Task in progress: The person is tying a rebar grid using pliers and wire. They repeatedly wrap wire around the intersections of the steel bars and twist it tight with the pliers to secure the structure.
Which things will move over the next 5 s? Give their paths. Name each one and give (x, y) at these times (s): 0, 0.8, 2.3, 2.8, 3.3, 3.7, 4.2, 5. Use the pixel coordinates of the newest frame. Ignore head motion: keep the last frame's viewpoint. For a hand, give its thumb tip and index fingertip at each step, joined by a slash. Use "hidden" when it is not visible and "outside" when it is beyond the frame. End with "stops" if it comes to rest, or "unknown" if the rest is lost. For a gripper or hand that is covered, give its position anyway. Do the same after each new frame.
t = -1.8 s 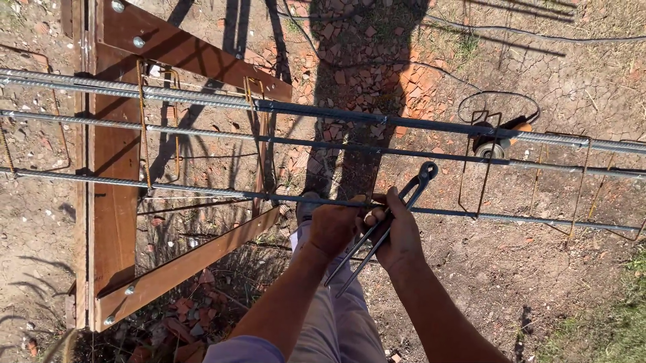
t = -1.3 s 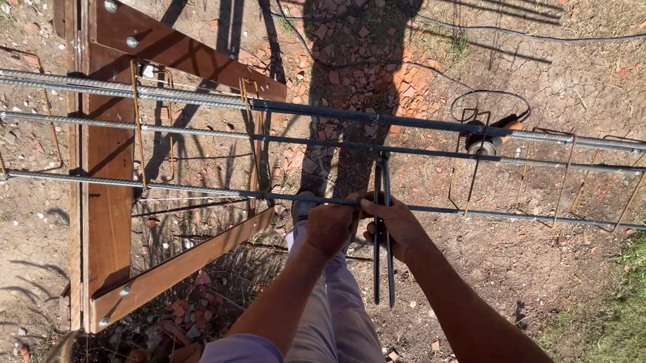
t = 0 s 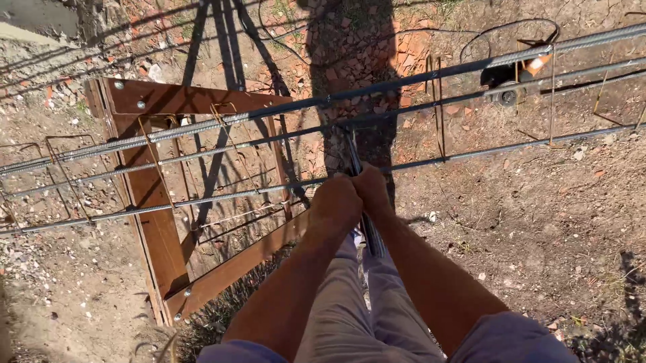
long-handled steel tying pliers: (362, 192) (368, 186) (346, 266) (348, 252) (353, 264) (343, 258) (366, 227) (347, 252)
bundle of dark tie wire: hidden (343, 257) (330, 257) (319, 281) hidden hidden hidden hidden
left hand: (348, 194)/(344, 194) (338, 196)/(332, 198) (337, 197)/(338, 195) (339, 212)/(336, 218) (366, 213)/(359, 225) (329, 172)/(344, 168) (337, 164)/(342, 162) (360, 224)/(354, 239)
right hand: (339, 173)/(357, 175) (339, 175)/(352, 172) (349, 284)/(343, 262) (339, 271)/(343, 282) (345, 294)/(352, 277) (317, 299)/(329, 301) (367, 259)/(367, 261) (336, 295)/(338, 298)

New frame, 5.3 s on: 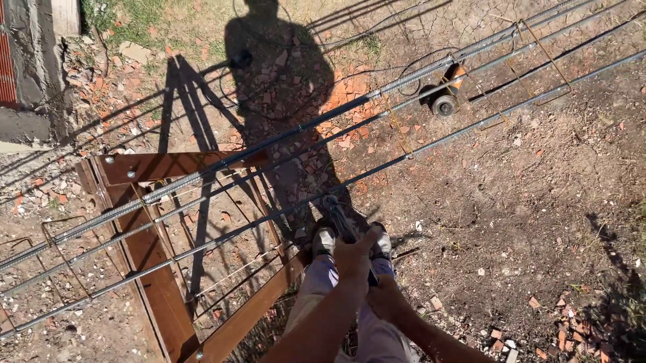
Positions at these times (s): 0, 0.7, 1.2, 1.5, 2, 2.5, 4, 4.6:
long-handled steel tying pliers: (352, 245) (351, 257) (346, 259) (367, 250) (400, 256) (597, 242) (494, 237) (574, 160)
bundle of dark tie wire: hidden hidden hidden hidden hidden hidden (394, 293) (538, 209)
left hand: (376, 226)/(359, 233) (358, 234)/(358, 235) (349, 239)/(343, 246) (373, 223)/(368, 225) (363, 195)/(388, 202) (405, 176)/(422, 197) (431, 234)/(433, 245) (550, 229)/(560, 232)
right hand: (361, 291)/(370, 297) (346, 295)/(362, 306) (343, 306)/(348, 307) (394, 289)/(399, 270) (423, 287)/(432, 306) (534, 259)/(530, 257) (471, 206)/(470, 210) (548, 130)/(549, 131)

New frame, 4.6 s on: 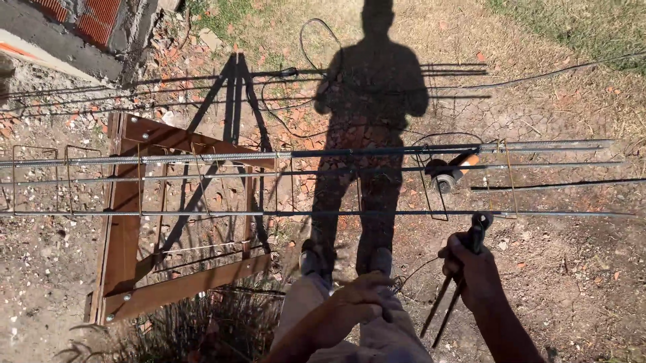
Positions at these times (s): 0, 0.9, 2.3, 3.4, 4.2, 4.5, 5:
long-handled steel tying pliers: (459, 272) (486, 291) (394, 198) (367, 181) (368, 183) stops
bundle of dark tie wire: (382, 292) (326, 311) (314, 156) (319, 149) (321, 150) (320, 141) (324, 140)
left hand: (380, 310)/(388, 317) (329, 305)/(321, 323) (320, 155)/(315, 153) (327, 149)/(320, 149) (328, 152)/(319, 151) (328, 144)/(318, 143) (329, 142)/(317, 140)
right hand: (450, 238)/(451, 240) (475, 255)/(478, 261) (383, 203)/(390, 207) (356, 184)/(364, 187) (356, 188)/(367, 186) (361, 191)/(370, 192) (356, 186)/(365, 191)

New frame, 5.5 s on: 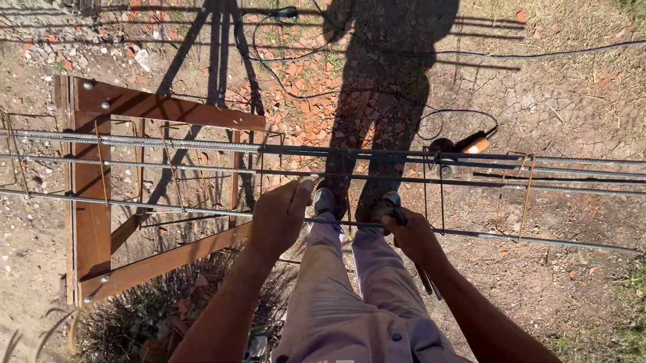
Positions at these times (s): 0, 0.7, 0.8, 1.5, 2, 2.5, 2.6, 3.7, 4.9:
long-handled steel tying pliers: (410, 240) (388, 262) (387, 263) (361, 218) (365, 237) (361, 232) (360, 231) (360, 238) (351, 251)
bundle of dark tie wire: (299, 197) (324, 286) (317, 283) (322, 246) (337, 237) (335, 232) (334, 234) (330, 240) (328, 232)
left hand: (311, 183)/(306, 204) (330, 290)/(335, 286) (320, 284)/(327, 277) (321, 239)/(328, 225) (337, 230)/(341, 221) (337, 229)/(340, 221) (337, 229)/(340, 221) (336, 232)/(334, 226) (335, 226)/(332, 226)
right hand: (382, 220)/(385, 226) (363, 244)/(366, 251) (364, 238)/(363, 241) (342, 226)/(352, 221) (338, 221)/(346, 216) (346, 209)/(345, 204) (343, 210)/(343, 205) (346, 234)/(357, 238) (348, 219)/(342, 215)

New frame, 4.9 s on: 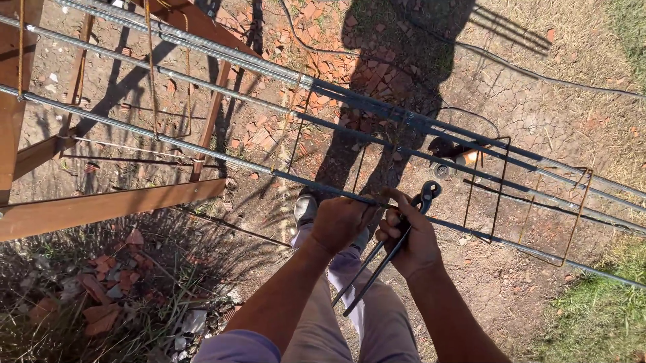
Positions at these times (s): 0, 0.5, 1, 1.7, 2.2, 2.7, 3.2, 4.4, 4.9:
long-handled steel tying pliers: (394, 242) (391, 242) (389, 238) (387, 241) (387, 236) (422, 267) (366, 315) (337, 292) (334, 292)
bundle of dark tie wire: (365, 212) (366, 215) (356, 220) (318, 322) (338, 319) (312, 304) (315, 297) (300, 298) (315, 281)
left hand: (377, 205)/(371, 205) (374, 208)/(366, 210) (368, 215)/(360, 214) (374, 238)/(359, 215) (382, 236)/(376, 238) (364, 229)/(371, 219) (355, 225)/(363, 216) (354, 232)/(356, 224) (356, 236)/(354, 233)
right hand: (399, 200)/(387, 194) (384, 201)/(380, 200) (368, 205)/(375, 209) (367, 204)/(374, 205) (374, 201)/(381, 198) (409, 233)/(413, 217) (360, 332)/(354, 315) (336, 292)/(318, 296) (312, 289)/(314, 311)

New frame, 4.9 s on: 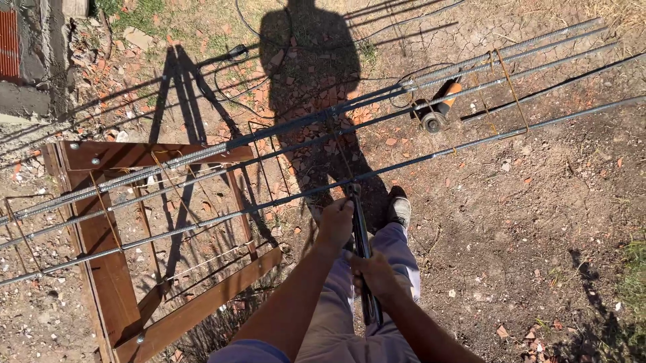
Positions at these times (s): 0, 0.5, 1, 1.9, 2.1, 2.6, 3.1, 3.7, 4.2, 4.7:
long-handled steel tying pliers: (364, 250) (365, 250) (372, 234) (366, 239) (366, 237) (365, 242) (366, 239) (365, 248) (373, 248) (379, 238)
left hand: (353, 202)/(355, 203) (377, 198)/(369, 215) (400, 215)/(376, 218) (387, 222)/(373, 232) (386, 223)/(373, 229) (387, 226)/(371, 232) (388, 225)/(369, 224) (375, 223)/(369, 231) (382, 214)/(380, 228) (397, 242)/(396, 247)
right hand: (345, 256)/(357, 271) (360, 279)/(357, 278) (384, 272)/(379, 273) (357, 285)/(367, 293) (356, 280)/(366, 288) (359, 285)/(359, 282) (357, 283)/(368, 289) (359, 288)/(361, 287) (372, 284)/(374, 288) (386, 293)/(397, 265)

